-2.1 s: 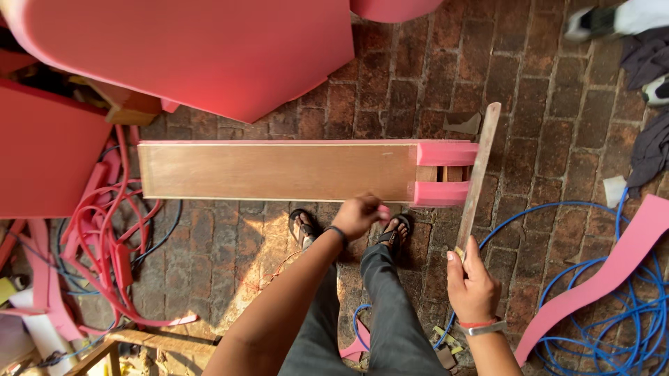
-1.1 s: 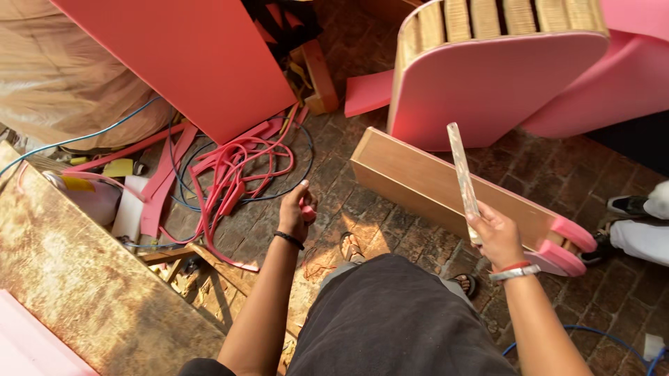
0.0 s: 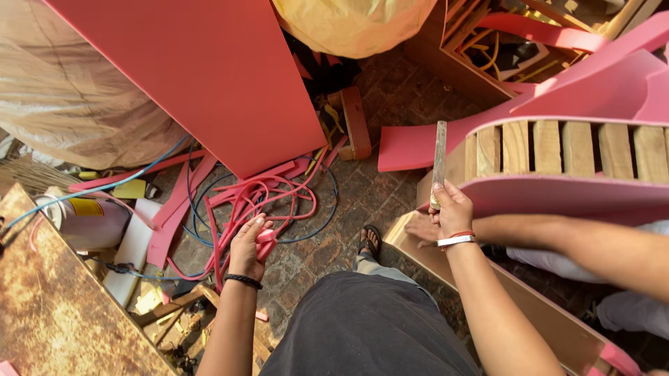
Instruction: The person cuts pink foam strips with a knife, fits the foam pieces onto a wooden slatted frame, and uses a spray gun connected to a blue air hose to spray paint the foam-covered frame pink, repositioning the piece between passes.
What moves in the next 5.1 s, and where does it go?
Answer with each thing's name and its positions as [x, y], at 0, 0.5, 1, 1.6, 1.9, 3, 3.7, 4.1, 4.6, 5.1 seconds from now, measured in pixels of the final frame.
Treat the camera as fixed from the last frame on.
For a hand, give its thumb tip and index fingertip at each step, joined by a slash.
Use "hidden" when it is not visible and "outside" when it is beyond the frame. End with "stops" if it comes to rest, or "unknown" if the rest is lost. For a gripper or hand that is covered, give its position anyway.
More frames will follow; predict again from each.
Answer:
long metal knife blade: [439, 164] [489, 149] [507, 195] [517, 233] [547, 231] [496, 110] [454, 130] [476, 143] [488, 140] [581, 221]
small pink foam scraps: [266, 242] [304, 195] [330, 137] [375, 145] [392, 123] stops
curved slatted wooden frame with pink foam: [549, 162] [549, 162] [549, 162] [549, 162] [549, 162] [591, 174] [532, 219] [533, 245] [508, 272] [522, 329]
left hand: [261, 222]/[264, 216] [311, 161]/[317, 148] [356, 85]/[360, 91] [396, 108]/[401, 105] [428, 167]/[432, 170] [452, 153]/[450, 147] [433, 178]/[424, 172] [453, 202]/[434, 183] [453, 193]/[443, 173] [509, 246]/[504, 234]
right hand: [437, 185]/[433, 181] [453, 176]/[457, 171] [447, 208]/[446, 210] [448, 239]/[446, 238] [482, 229]/[472, 227] [547, 179]/[578, 168] [473, 201]/[500, 208] [469, 231]/[512, 232] [485, 240]/[510, 241] [549, 360]/[545, 357]

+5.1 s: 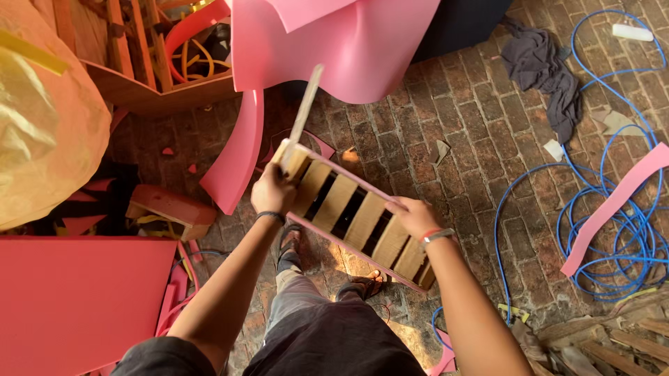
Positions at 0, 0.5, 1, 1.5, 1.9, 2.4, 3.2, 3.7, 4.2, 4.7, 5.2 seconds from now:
long metal knife blade: [302, 117] [450, 99] [372, 129] [372, 154] [370, 158] [331, 159] [272, 191] [453, 371] outside outside outside
curved slatted wooden frame with pink foam: [355, 212] [423, 187] [423, 121] [450, 144] [464, 154] [439, 168] [382, 203] stops
left hand: [293, 177]/[283, 174] [391, 164]/[398, 153] [375, 133]/[376, 127] [371, 176]/[378, 168] [379, 197]/[384, 188] [345, 201]/[354, 194] [278, 199]/[285, 188] [420, 329]/[429, 325] outside outside outside
right hand: [390, 206]/[394, 204] [443, 208]/[443, 220] [407, 187]/[421, 171] [427, 165]/[439, 143] [433, 161]/[452, 151] [405, 171]/[418, 177] [337, 213]/[356, 202] [423, 338]/[425, 330] outside outside outside

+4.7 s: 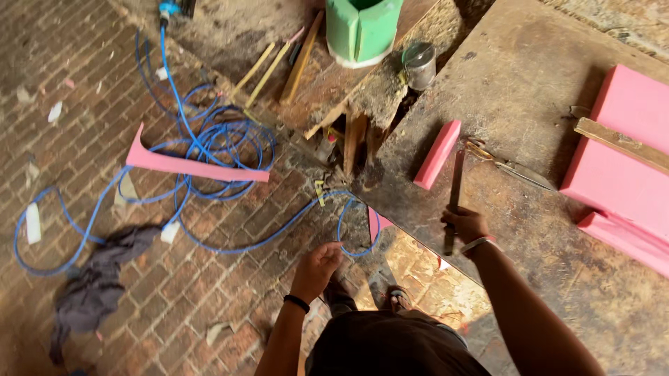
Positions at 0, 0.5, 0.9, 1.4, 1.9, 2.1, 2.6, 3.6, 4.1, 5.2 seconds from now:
long metal knife blade: [456, 194] [436, 176] stops
metal spray gun: [418, 68] [418, 68] [417, 56] outside [155, 131] [23, 247] outside [248, 123] [254, 115] outside
blue air hose: [225, 157] [225, 157] [225, 157] [253, 147] [277, 216] [227, 259] [161, 298] [316, 252] [310, 264] [153, 318]
left hand: [340, 256]/[342, 246] [334, 204]/[339, 200] [317, 174]/[319, 170] [327, 165]/[327, 161] [272, 201]/[274, 210] [212, 248]/[224, 260] [157, 301]/[168, 303] [319, 268]/[321, 266] [292, 288]/[281, 292] [154, 372]/outside
right hand: [444, 211]/[443, 207] [412, 170]/[427, 157] [401, 94]/[433, 73] [397, 37]/[418, 13] [185, 172]/[158, 129] [82, 269]/[30, 240] [22, 367]/outside [286, 173]/[299, 145] [295, 158]/[299, 133] outside

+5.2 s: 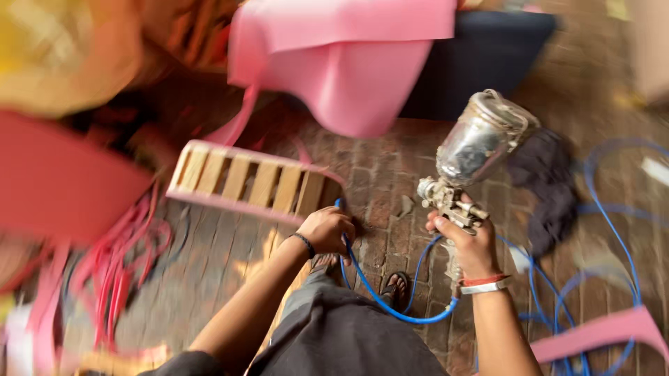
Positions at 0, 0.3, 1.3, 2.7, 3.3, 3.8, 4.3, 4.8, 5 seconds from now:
metal spray gun: [473, 157] [356, 145] [349, 156] [380, 164] [364, 137] [328, 129] [300, 126] [270, 128] [255, 121]
blue air hose: [378, 301] [353, 305] [403, 300] [427, 305] [414, 288] [394, 279] [363, 277] [326, 285] [308, 287]
left hand: [348, 261]/[348, 245] [322, 300]/[314, 279] [364, 310]/[346, 309] [395, 309]/[377, 306] [378, 302]/[360, 301] [357, 296]/[341, 297] [321, 284]/[309, 279] [285, 287]/[276, 279] [267, 290]/[260, 283]
right hand: [437, 219]/[439, 196] [365, 200]/[356, 184] [366, 203]/[365, 200] [397, 209]/[387, 194] [380, 190]/[368, 175] [350, 184]/[337, 166] [321, 180]/[317, 175] [292, 182]/[291, 178] [275, 178]/[275, 175]

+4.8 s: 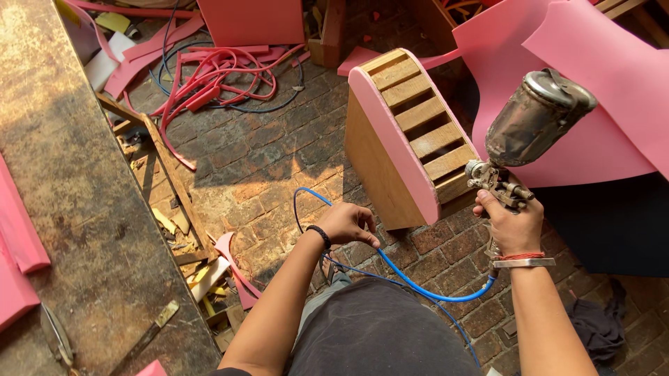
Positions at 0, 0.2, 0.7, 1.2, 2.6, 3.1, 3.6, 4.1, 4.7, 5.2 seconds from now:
metal spray gun: [523, 136] [522, 119] [488, 77] [456, 42] [402, 85] [368, 96] [332, 118] [320, 118] [322, 151] [399, 265]
blue air hose: [408, 280] [394, 266] [384, 234] [388, 201] [267, 141] [242, 99] [235, 65] [233, 61] [242, 80] [265, 160]
left hand: [377, 248]/[369, 233] [364, 236]/[356, 223] [353, 209]/[344, 197] [352, 175]/[343, 167] [275, 99]/[289, 94] [264, 61]/[279, 59] [259, 44]/[274, 50] [259, 41]/[276, 50] [268, 60]/[282, 66] [284, 124]/[296, 125]
right hand: [482, 189]/[483, 185] [475, 173]/[475, 171] [450, 135]/[450, 133] [430, 99]/[431, 95] [348, 108]/[363, 103] [318, 100]/[343, 102] [292, 103]/[308, 116] [284, 101]/[298, 115] [288, 126]/[301, 141] [350, 227]/[362, 236]

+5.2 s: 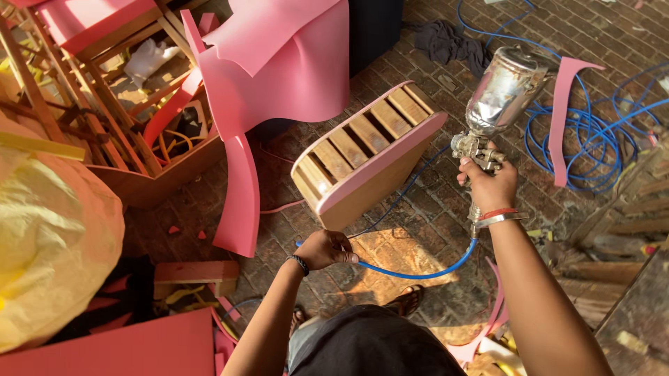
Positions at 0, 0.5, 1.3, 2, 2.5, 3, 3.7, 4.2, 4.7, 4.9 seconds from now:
metal spray gun: [497, 107] [540, 77] [474, 31] [500, 0] outside [490, 5] outside outside outside outside
blue air hose: [397, 274] [431, 255] [449, 211] [502, 188] [497, 173] [508, 157] [542, 216] [511, 271] [469, 269] [469, 269]
left hand: [356, 261]/[348, 252] [411, 223]/[399, 218] [454, 158]/[437, 161] [522, 146]/[503, 158] [530, 138]/[517, 153] [534, 130]/[543, 146] outside outside outside/[668, 304] [623, 299]/[616, 299]
right hand: [463, 161]/[469, 149] [504, 130]/[506, 122] [473, 95]/[463, 90] [479, 76]/[471, 76] [474, 63]/[467, 64] [462, 80]/[450, 86] outside outside outside outside

